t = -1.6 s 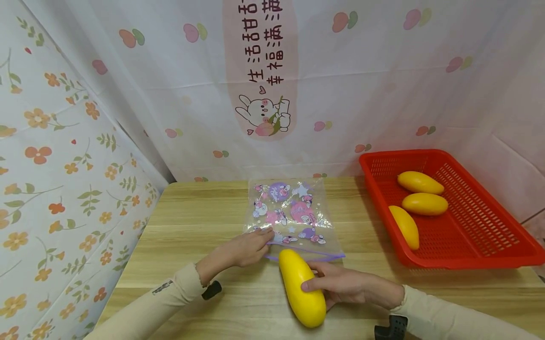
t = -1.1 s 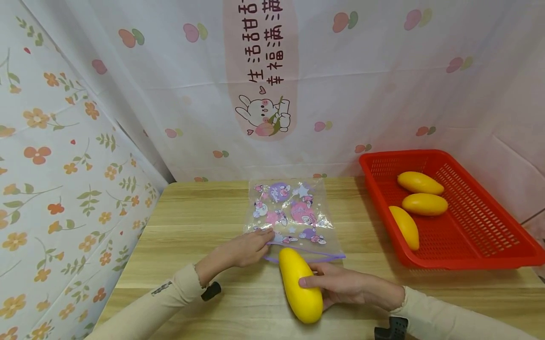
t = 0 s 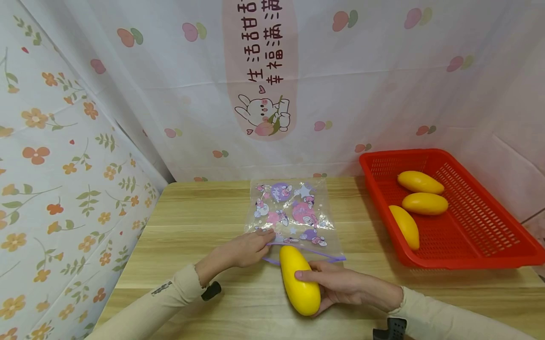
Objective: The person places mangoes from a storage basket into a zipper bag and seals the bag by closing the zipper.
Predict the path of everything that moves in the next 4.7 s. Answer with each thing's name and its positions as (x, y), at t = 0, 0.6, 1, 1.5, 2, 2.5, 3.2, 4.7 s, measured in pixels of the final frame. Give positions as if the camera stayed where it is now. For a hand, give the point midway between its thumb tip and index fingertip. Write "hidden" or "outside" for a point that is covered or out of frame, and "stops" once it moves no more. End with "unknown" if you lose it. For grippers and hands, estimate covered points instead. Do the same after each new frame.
yellow mango: (300, 280) (300, 277) (299, 274) (296, 273) (295, 272) (293, 271) (292, 260) (292, 259)

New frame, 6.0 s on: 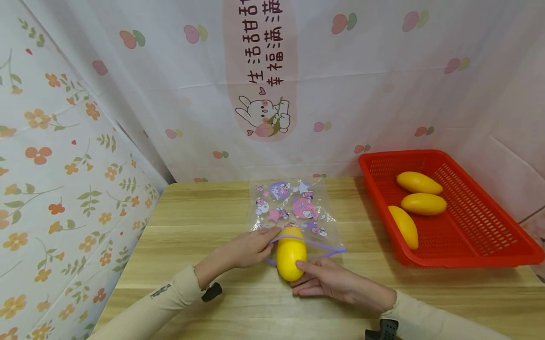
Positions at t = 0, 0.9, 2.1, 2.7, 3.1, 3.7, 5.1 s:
yellow mango: (291, 253) (292, 247) (292, 243) (292, 243) (292, 243) (297, 238) (299, 234)
right hand: (298, 270) (299, 266) (296, 270) (288, 277) (284, 279) (286, 274) (290, 274)

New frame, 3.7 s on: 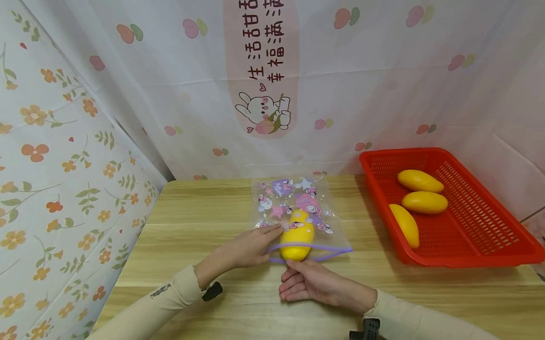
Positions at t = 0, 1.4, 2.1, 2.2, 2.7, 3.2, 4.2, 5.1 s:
right hand: (287, 272) (291, 273) (305, 254) (308, 251) (329, 231) (350, 213) (396, 194) (401, 216)

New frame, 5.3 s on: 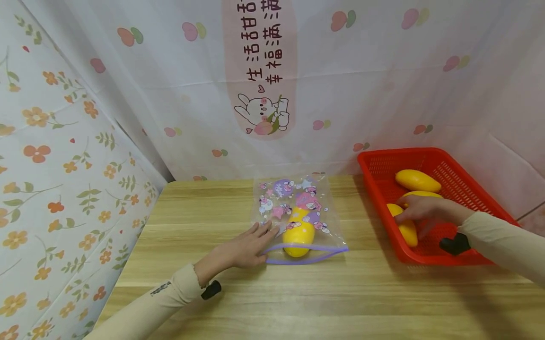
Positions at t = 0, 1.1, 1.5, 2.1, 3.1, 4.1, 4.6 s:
yellow mango: (404, 225) (404, 225) (404, 224) (406, 212) (393, 199) (369, 213) (356, 223)
right hand: (399, 217) (400, 218) (401, 216) (403, 205) (394, 189) (369, 204) (356, 216)

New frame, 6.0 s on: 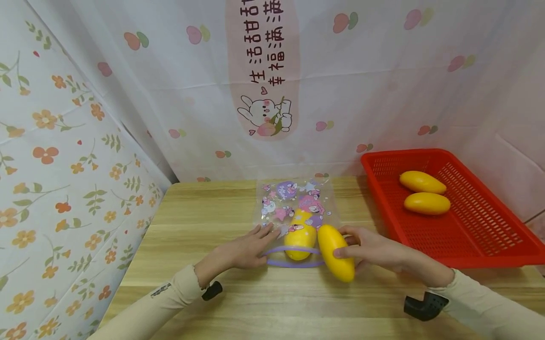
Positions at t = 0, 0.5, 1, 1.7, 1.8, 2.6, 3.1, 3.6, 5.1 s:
yellow mango: (336, 253) (332, 267) (327, 280) (319, 289) (319, 289) (322, 286) (321, 283) (321, 282) (317, 277)
right hand: (336, 244) (332, 256) (325, 270) (317, 280) stops

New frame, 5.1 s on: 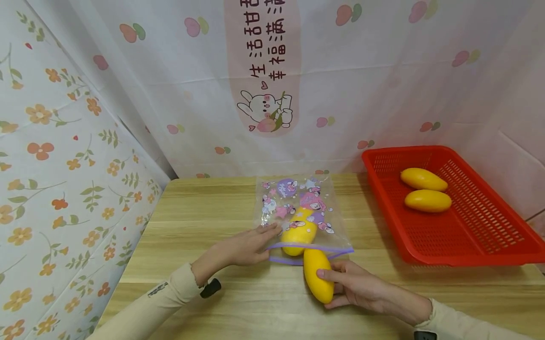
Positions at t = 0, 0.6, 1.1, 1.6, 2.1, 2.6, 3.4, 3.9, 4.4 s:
yellow mango: (318, 275) (318, 273) (317, 272) (316, 272) (316, 272) (315, 266) (314, 266) (314, 265) (313, 260)

